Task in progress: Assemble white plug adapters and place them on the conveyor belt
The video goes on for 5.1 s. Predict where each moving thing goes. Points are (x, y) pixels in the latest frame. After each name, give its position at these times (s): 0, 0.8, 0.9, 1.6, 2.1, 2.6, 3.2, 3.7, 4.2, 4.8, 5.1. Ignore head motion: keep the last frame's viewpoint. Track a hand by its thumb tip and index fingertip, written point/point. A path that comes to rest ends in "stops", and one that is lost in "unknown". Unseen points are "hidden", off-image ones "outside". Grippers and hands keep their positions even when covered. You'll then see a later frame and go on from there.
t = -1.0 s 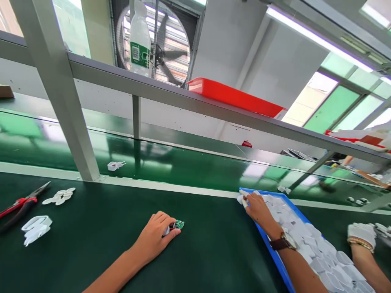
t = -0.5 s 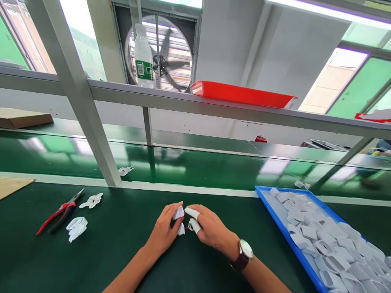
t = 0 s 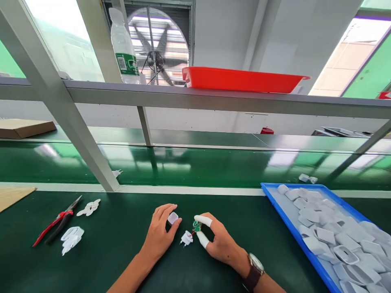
white plug base with green circuit board: (191, 234) (205, 229) (205, 228) (207, 231) (208, 224) (199, 225) (199, 230) stops
white adapter shell: (173, 218) (176, 217) (176, 217) (176, 217) (174, 219) (186, 229) (186, 228) (190, 231) (192, 233) (191, 231) (192, 230)
left hand: (176, 219)/(178, 208) (195, 235)/(193, 224) (194, 235)/(193, 224) (195, 239)/(196, 229) (177, 223)/(177, 210) (187, 234)/(191, 220) (184, 222)/(191, 218) (188, 228)/(195, 223) (191, 231)/(197, 226) (191, 227)/(196, 225) (191, 226)/(197, 226)
right hand: (201, 233)/(194, 219) (202, 234)/(200, 216) (201, 234)/(199, 217) (201, 242)/(198, 225) (205, 229)/(202, 221) (204, 232)/(201, 222) (207, 237)/(203, 227) (204, 242)/(198, 234) (198, 246)/(193, 232) (202, 243)/(190, 233) (200, 241)/(195, 226)

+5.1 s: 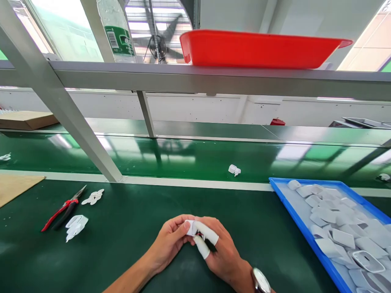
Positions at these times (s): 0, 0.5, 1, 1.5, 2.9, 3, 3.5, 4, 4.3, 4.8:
white plug base with green circuit board: (200, 233) (205, 229) (205, 228) (194, 227) (164, 163) stops
white adapter shell: (191, 228) (194, 228) (193, 226) (189, 226) (158, 167) stops
white adapter shell: hidden hidden hidden hidden hidden hidden hidden (278, 198) (191, 223) (176, 209)
left hand: (191, 222)/(198, 221) (193, 222)/(200, 225) (194, 221)/(200, 224) (192, 232)/(196, 217) (174, 184)/(173, 176) (188, 210)/(191, 202) (189, 235)/(195, 230) (197, 243)/(199, 237) (190, 230)/(193, 210) (180, 213)/(180, 206)
right hand: (201, 236)/(195, 222) (202, 238)/(194, 226) (202, 237)/(192, 225) (198, 226)/(196, 222) (198, 229)/(194, 228) (201, 234)/(198, 230) unknown

